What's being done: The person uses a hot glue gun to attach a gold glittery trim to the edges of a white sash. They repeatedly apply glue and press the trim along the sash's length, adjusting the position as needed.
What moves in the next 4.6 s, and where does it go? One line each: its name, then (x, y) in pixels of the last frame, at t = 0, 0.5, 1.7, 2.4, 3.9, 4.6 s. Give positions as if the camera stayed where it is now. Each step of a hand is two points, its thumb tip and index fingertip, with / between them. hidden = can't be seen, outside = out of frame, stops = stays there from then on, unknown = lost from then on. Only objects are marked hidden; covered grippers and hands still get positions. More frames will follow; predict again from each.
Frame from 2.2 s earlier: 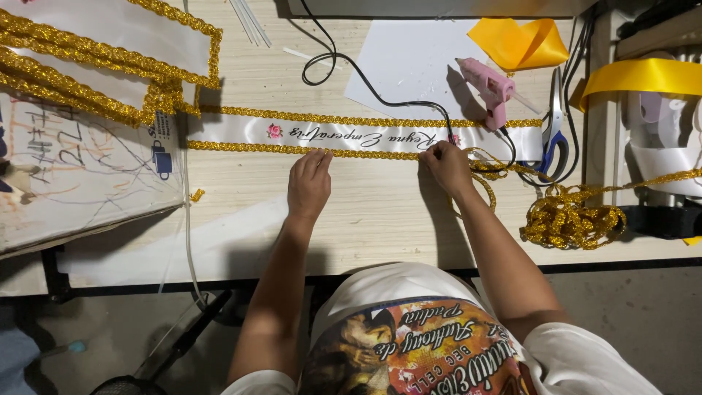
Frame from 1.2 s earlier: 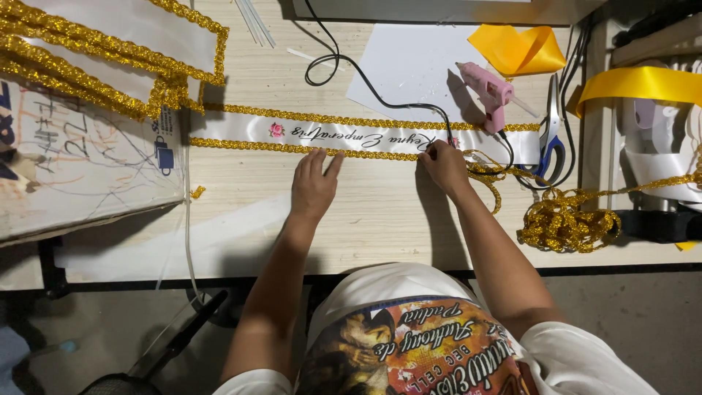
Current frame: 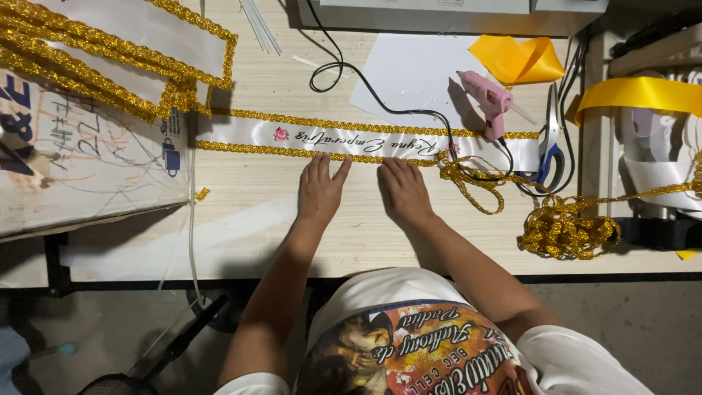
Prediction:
left hand: (333, 174)/(347, 156) (351, 178)/(353, 155) (357, 178)/(353, 155) (368, 182)/(361, 156) (362, 184)/(363, 161) (363, 185)/(364, 162)
right hand: (383, 181)/(384, 164) (383, 182)/(383, 161) (399, 184)/(406, 160) (401, 183)/(407, 159) (401, 186)/(404, 169) (374, 191)/(372, 168)

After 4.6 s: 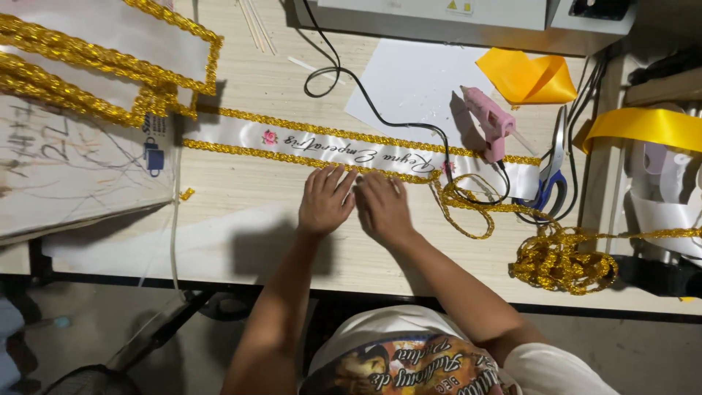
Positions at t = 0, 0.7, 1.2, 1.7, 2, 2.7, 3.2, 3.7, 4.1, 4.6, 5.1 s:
left hand: (352, 193)/(354, 170) (349, 192)/(350, 171) (349, 192)/(351, 171) (349, 192)/(352, 172) (348, 192)/(350, 171) (350, 192)/(352, 171) (348, 192)/(350, 171) (348, 192)/(351, 172) (350, 191)/(352, 170) (343, 184)/(342, 165) (259, 148)/(264, 147)
right hand: (362, 201)/(361, 178) (374, 196)/(375, 181) (390, 200)/(390, 185) (411, 199)/(407, 183) (397, 175)/(402, 167) (375, 186)/(377, 204) (385, 196)/(393, 191) (410, 195)/(414, 191) (349, 198)/(352, 192) (396, 190)/(401, 185) (415, 191)/(420, 187)

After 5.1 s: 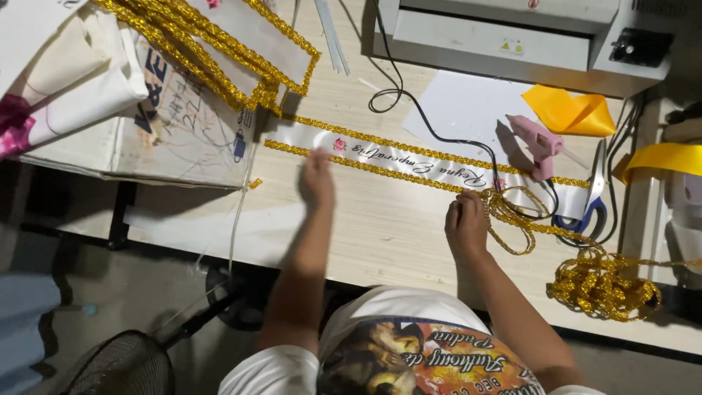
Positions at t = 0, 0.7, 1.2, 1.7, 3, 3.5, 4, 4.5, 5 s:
white sash with script lettering: (412, 163) (404, 165) (353, 128) (369, 139) stops
gold glittery trim: (499, 205) (495, 205) (468, 209) (444, 206) (446, 212) (473, 202) (502, 221) (495, 220) (472, 211)
pink hot glue gun: (537, 140) (537, 140) (537, 140) (518, 138) (518, 113) stops
left hand: (322, 153)/(324, 154) (319, 139)/(313, 141) (238, 64)/(234, 70) (264, 99)/(244, 107) (399, 183)/(404, 168) stops
right hand: (455, 205)/(461, 201) (512, 195)/(511, 198) (500, 192)/(496, 191) (481, 165)/(511, 160) (478, 186)/(468, 180) (479, 196)/(476, 196) (551, 244)/(546, 246) (545, 240)/(538, 229) (478, 209)/(477, 210)

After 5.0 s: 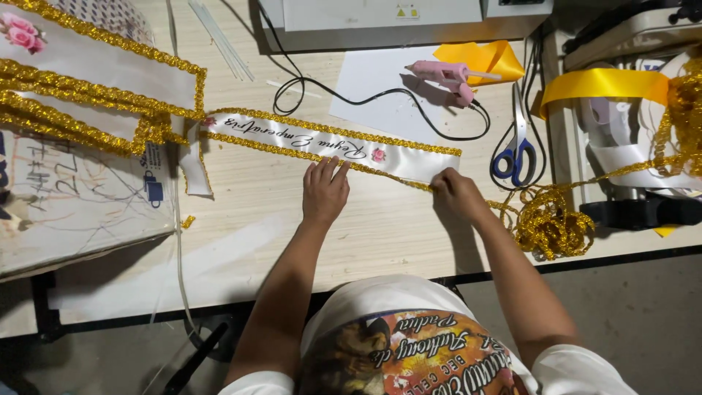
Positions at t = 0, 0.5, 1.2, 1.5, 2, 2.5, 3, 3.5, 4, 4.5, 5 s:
gold glittery trim: (428, 187) (426, 176) (435, 176) (425, 195) (421, 224) (422, 216) (409, 189) stops
pink hot glue gun: (444, 76) (444, 76) (444, 76) (444, 76) (444, 76) (444, 76) (449, 74) (434, 63) (450, 82) (386, 139) (378, 140)
left hand: (345, 178)/(347, 161) (347, 168)/(345, 164) (316, 148)/(321, 150) (425, 178)/(420, 182) (394, 202)/(385, 190) (366, 215)/(367, 199) (395, 185)/(389, 154) (374, 177)/(372, 177) (345, 170)/(352, 162) (348, 162)/(344, 159) (344, 160)/(343, 156)
right hand: (433, 182)/(434, 184) (435, 180)/(435, 180) (448, 178)/(448, 176) (433, 200)/(429, 196) (440, 194)/(444, 191) (513, 175)/(513, 175) (459, 101)/(479, 80) (436, 81)/(447, 73) (458, 105)/(455, 98) (394, 151)/(391, 146) (385, 151)/(389, 140)

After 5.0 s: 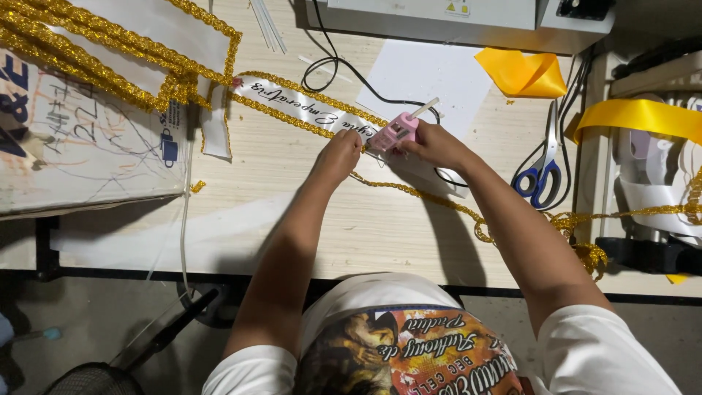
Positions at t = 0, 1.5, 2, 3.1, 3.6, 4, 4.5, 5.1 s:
pink hot glue gun: (395, 134) (418, 142) (433, 149) (456, 172) (550, 104) (486, 71) stops
left hand: (357, 148)/(357, 145) (355, 149)/(356, 146) (356, 147)/(355, 144) (359, 154)/(356, 145) (360, 168)/(357, 153) (363, 172)/(360, 156) (362, 158)/(360, 151) (353, 146)/(353, 136)
right hand: (401, 146)/(406, 136) (422, 153)/(428, 149) (440, 159)/(442, 155) (462, 186)/(473, 189) (536, 117)/(535, 109) (481, 86)/(483, 81) (479, 138)/(461, 141) (376, 177)/(379, 173)

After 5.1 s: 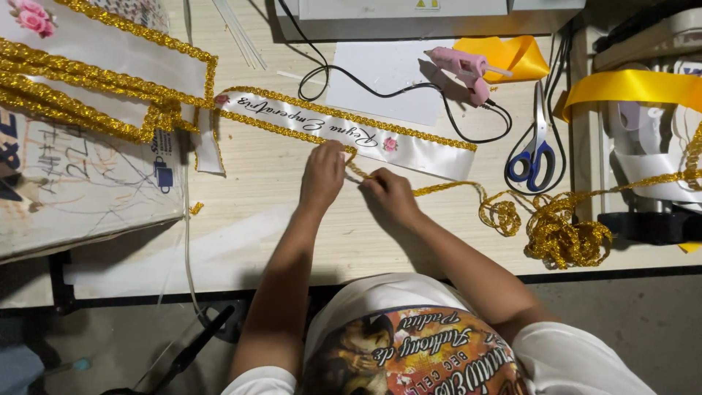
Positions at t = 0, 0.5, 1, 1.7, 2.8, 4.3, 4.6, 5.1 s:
gold glittery trim: (417, 192) (417, 182) (421, 174) (421, 169) (429, 169) stops
left hand: (340, 154)/(340, 144) (348, 173)/(358, 152) (349, 173)/(358, 152) (348, 172)/(357, 152) (374, 176)/(373, 149) (371, 177)/(374, 160) stops
right hand: (366, 182)/(370, 177) (420, 185)/(428, 185) (426, 175)/(432, 177) (423, 170)/(433, 171) (431, 171)/(440, 168) (428, 193)/(425, 171) (429, 194)/(427, 173) (399, 187)/(404, 177)

